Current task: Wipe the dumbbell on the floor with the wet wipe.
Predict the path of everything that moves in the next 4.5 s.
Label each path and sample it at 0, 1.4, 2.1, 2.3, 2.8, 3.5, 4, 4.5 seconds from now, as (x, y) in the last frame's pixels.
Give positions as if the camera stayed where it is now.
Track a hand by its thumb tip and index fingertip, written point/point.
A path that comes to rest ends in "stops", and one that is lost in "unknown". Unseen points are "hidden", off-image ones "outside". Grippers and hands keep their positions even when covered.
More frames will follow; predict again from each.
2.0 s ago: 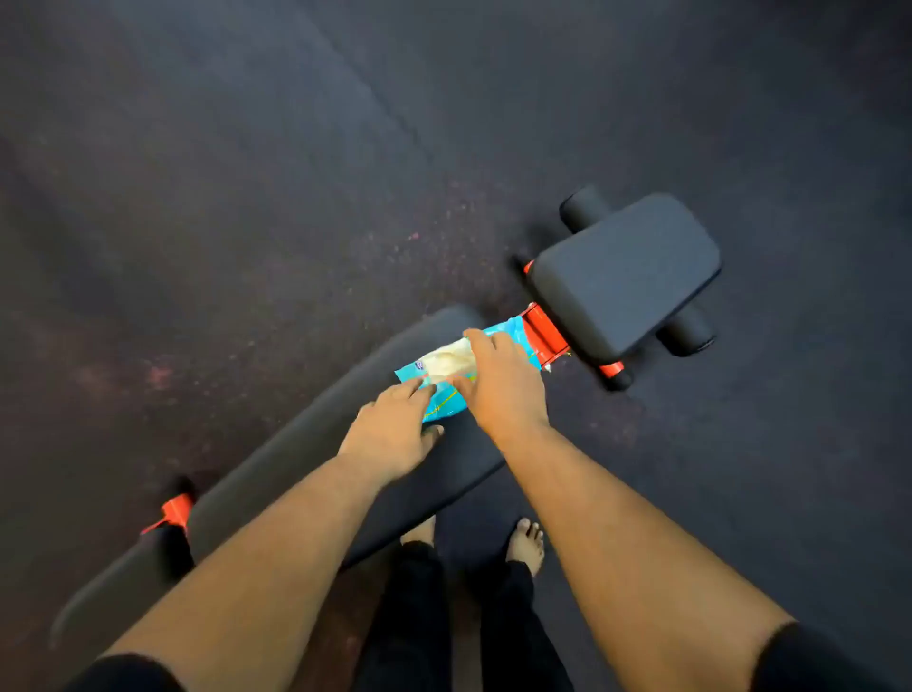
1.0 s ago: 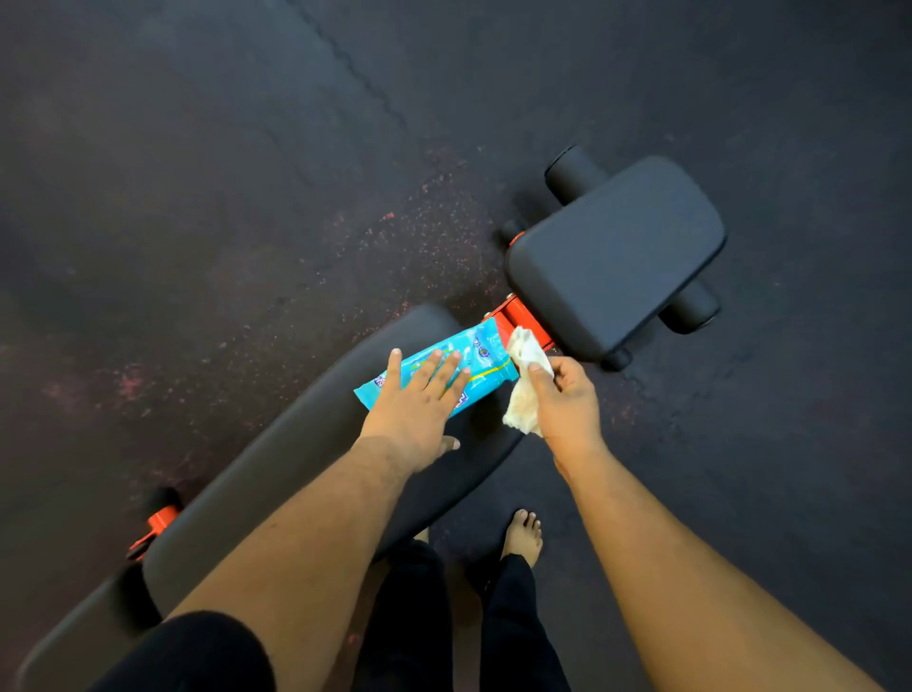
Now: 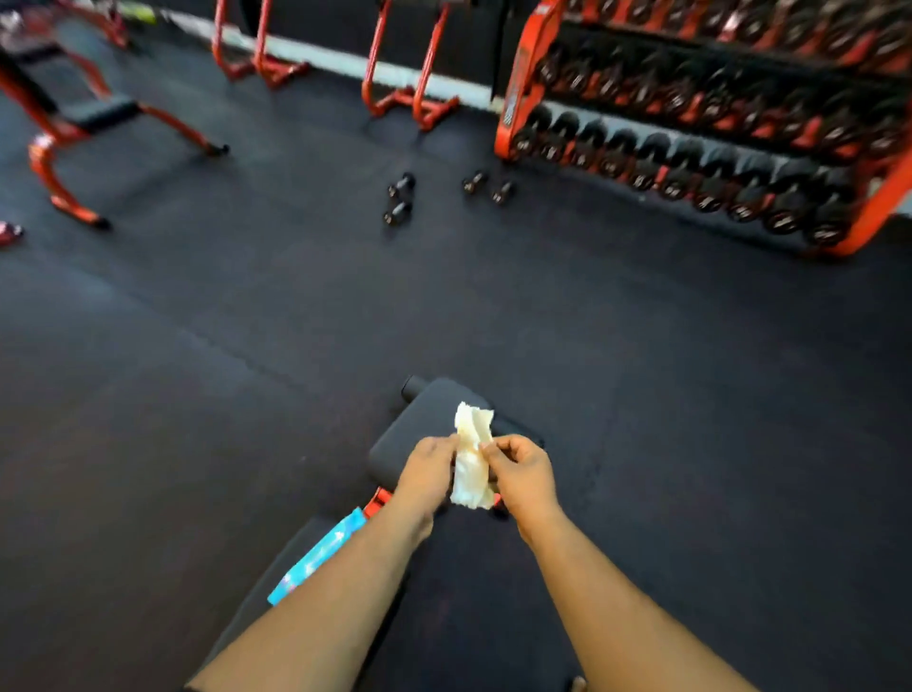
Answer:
white wet wipe: (472, 457) (694, 187) (621, 112) (586, 95) (524, 67) (436, 77) (406, 123) (399, 189)
left hand: (464, 441)/(466, 460) (682, 170)/(679, 155) (620, 107)/(616, 104) (581, 86)/(577, 87) (516, 64)/(516, 69) (428, 78)/(430, 83) (398, 123)/(398, 125) (394, 196)/(389, 199)
right hand: (484, 448)/(481, 457) (711, 173)/(714, 172) (623, 111)/(625, 113) (590, 95)/(592, 94) (525, 57)/(523, 59) (435, 71)/(432, 72) (405, 121)/(404, 123) (399, 188)/(395, 188)

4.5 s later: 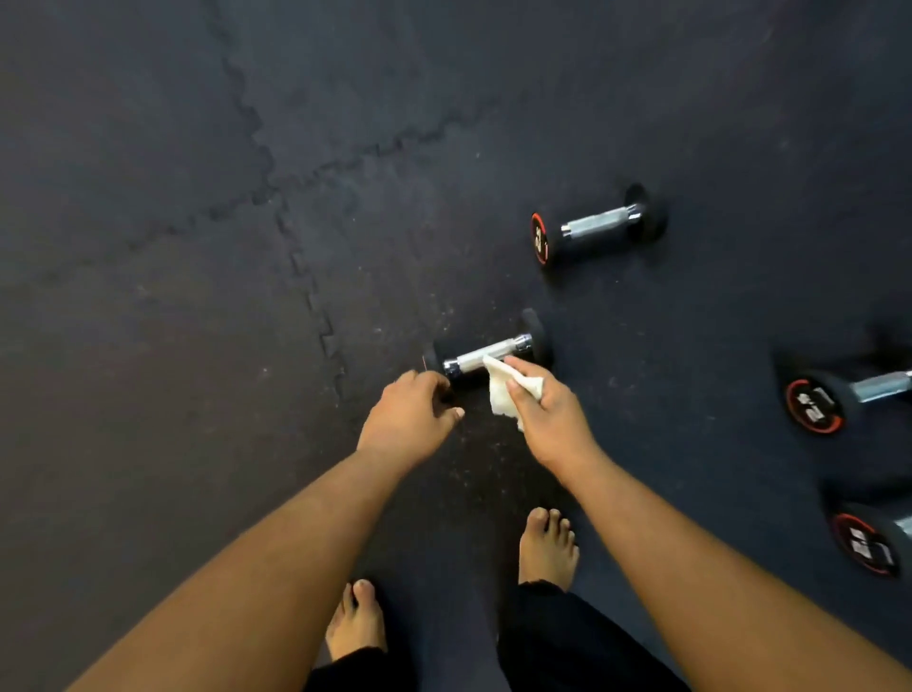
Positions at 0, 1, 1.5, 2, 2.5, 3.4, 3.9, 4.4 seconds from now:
white wet wipe: (507, 387) (488, 348) (473, 358) (458, 368) (465, 351) (500, 342) stops
left hand: (460, 410)/(447, 386) (452, 395)/(429, 329) (451, 395)/(430, 330) (454, 394)/(431, 330) (450, 383)/(430, 337) (453, 391)/(433, 339) stops
right hand: (510, 382)/(502, 358) (470, 378)/(463, 350) (461, 360)/(459, 346) (463, 361)/(459, 357) (478, 354)/(470, 341) (493, 331)/(493, 327) (495, 317)/(491, 326) (499, 321)/(491, 328)

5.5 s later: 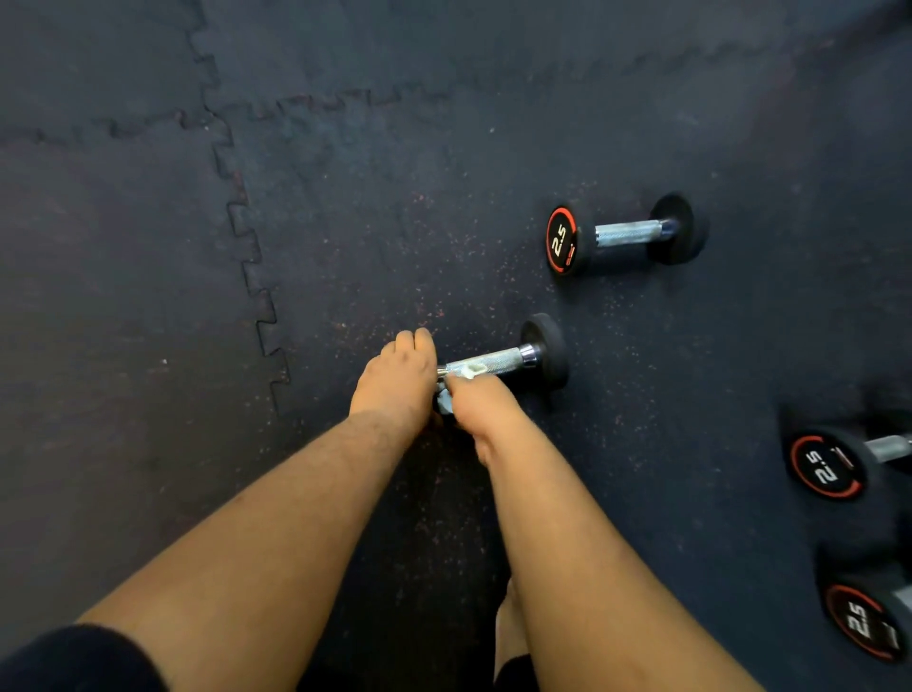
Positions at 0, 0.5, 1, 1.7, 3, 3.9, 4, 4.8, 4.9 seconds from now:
white wet wipe: (462, 384) (444, 388) (445, 375) (487, 371) (485, 366) (669, 370) (675, 405) (673, 454) (642, 439)
small black 2.5 dumbbell: (483, 365) (484, 365) (485, 363) (481, 368) (476, 367) (590, 348) (604, 354) (690, 355) (690, 355)
left hand: (424, 394)/(419, 335) (438, 416)/(416, 319) (440, 417)/(416, 315) (444, 421)/(422, 335) (452, 433)/(424, 313) (618, 398)/(627, 287) (633, 413)/(661, 303) (754, 409)/(741, 275) (705, 359)/(679, 250)
right hand: (452, 374)/(441, 385) (460, 389)/(446, 358) (459, 374)/(455, 365) (508, 395)/(502, 350) (494, 370)/(477, 368) (685, 370)/(668, 364) (699, 407)/(679, 406) (688, 449)/(669, 448) (654, 433)/(639, 432)

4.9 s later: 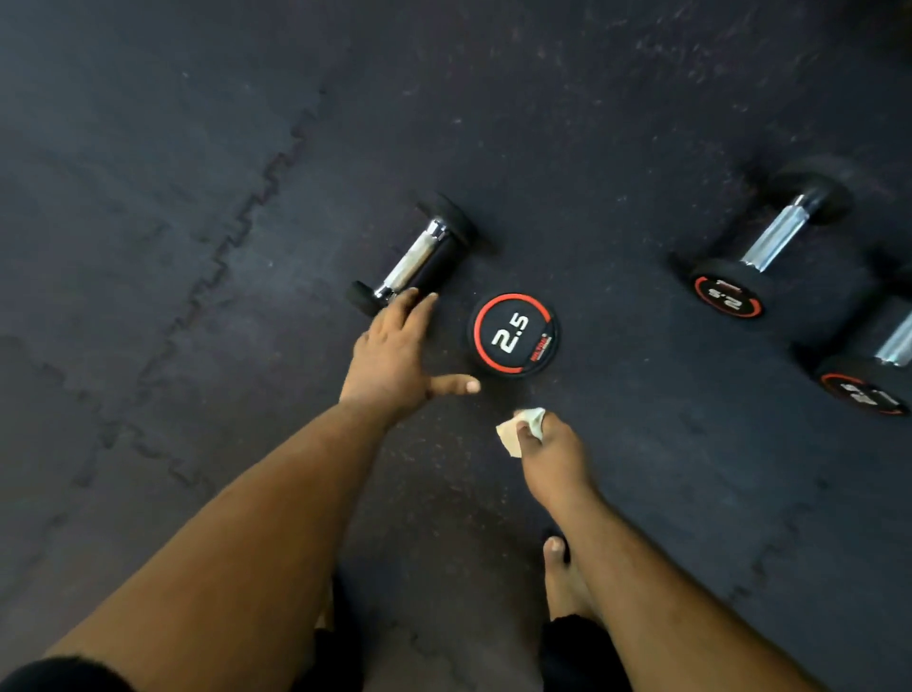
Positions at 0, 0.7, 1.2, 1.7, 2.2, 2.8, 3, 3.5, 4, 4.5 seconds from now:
white wet wipe: (520, 431) (423, 380) (334, 409) (339, 402) (345, 400) (362, 399) (360, 411) (366, 404) (371, 400) (400, 387)
small black 2.5 dumbbell: (413, 258) (396, 292) (362, 366) (370, 365) (368, 365) (379, 378) stops
left hand: (480, 381)/(422, 288) (396, 357)/(346, 321) (352, 436)/(310, 393) (354, 439)/(300, 385) (351, 435)/(295, 383) (368, 446)/(313, 393) (375, 450)/(316, 397) (371, 446)/(312, 394) stops
right hand: (521, 425)/(520, 421) (418, 379)/(416, 366) (348, 404)/(312, 374) (345, 393)/(342, 387) (356, 392)/(352, 386) (385, 421)/(366, 387) (365, 401)/(365, 400) (376, 391)/(373, 393) (388, 389)/(371, 376) (393, 374)/(394, 370)

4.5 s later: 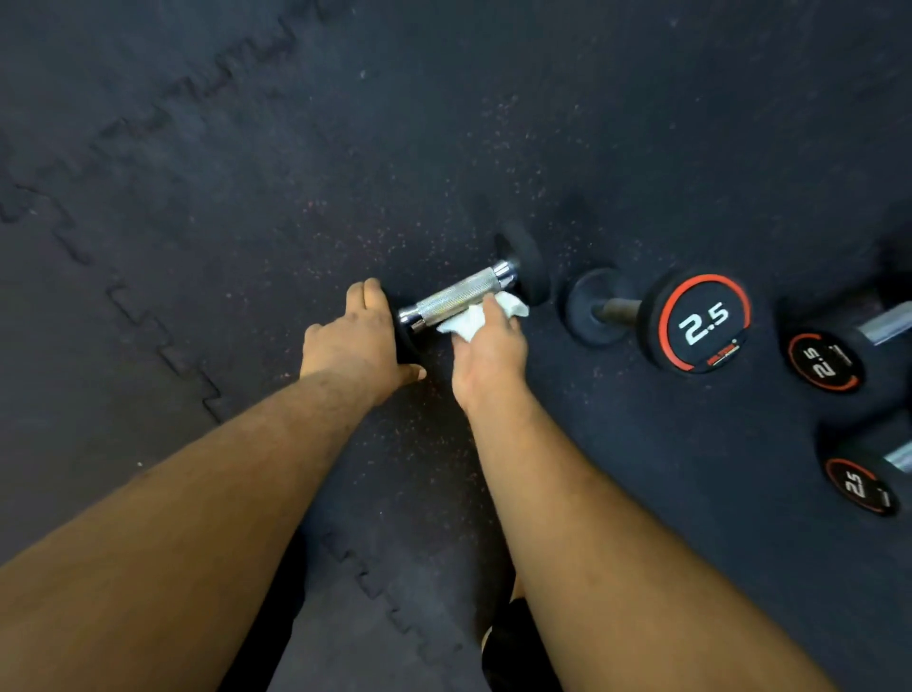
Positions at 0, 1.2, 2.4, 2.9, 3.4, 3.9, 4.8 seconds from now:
white wet wipe: (482, 315) (476, 286) (438, 319) (451, 297) (440, 304) (457, 344) (629, 312)
small black 2.5 dumbbell: (456, 297) (453, 301) (460, 294) (462, 294) (459, 297) (462, 295) (522, 269)
left hand: (423, 370)/(369, 274) (424, 371)/(368, 282) (422, 369)/(368, 275) (423, 370)/(368, 277) (423, 368)/(371, 274) (407, 381)/(392, 293) (562, 237)/(571, 219)
right hand: (482, 298)/(481, 293) (470, 272)/(471, 270) (458, 331)/(433, 287) (432, 353)/(422, 305) (462, 288)/(455, 283) (472, 369)/(450, 317) (623, 301)/(616, 287)

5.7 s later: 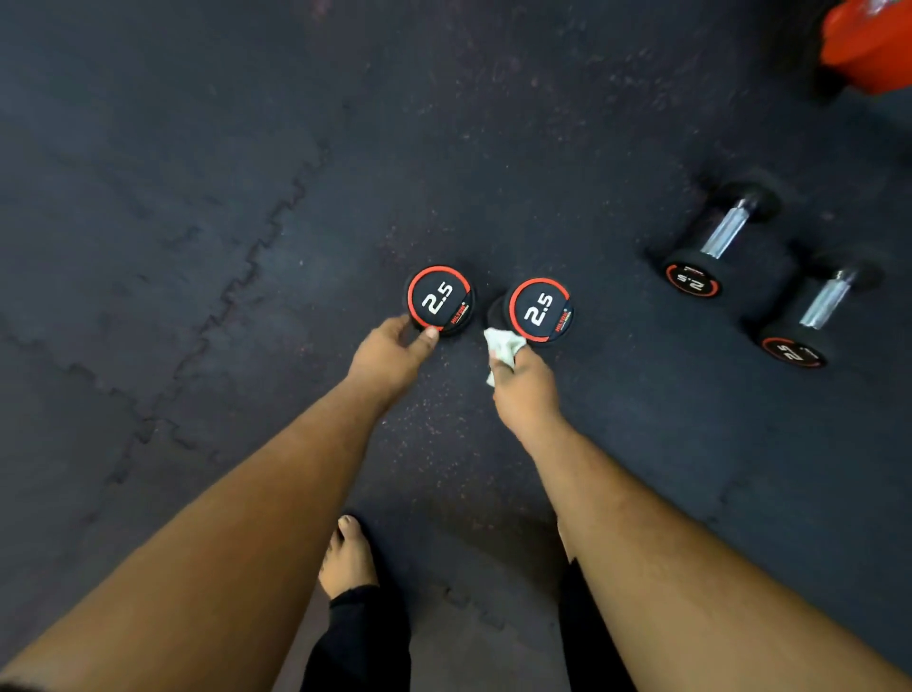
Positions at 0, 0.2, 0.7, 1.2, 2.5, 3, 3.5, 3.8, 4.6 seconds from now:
white wet wipe: (502, 351) (572, 392) outside outside hidden (709, 264) (715, 254) (703, 250) (765, 243)
small black 2.5 dumbbell: (440, 301) (423, 311) stops
left hand: (435, 329)/(406, 317) (500, 386)/(473, 375) outside/(882, 394) outside/(910, 294) (737, 293)/(661, 247) (732, 291)/(671, 259) (736, 288)/(672, 260) (737, 290)/(677, 263) (741, 284)/(669, 258)
right hand: (493, 357)/(486, 340) (567, 403)/(559, 385) outside outside (712, 260)/(694, 259) (730, 262)/(700, 249) (740, 251)/(708, 237) (720, 231)/(705, 227) (763, 253)/(750, 242)

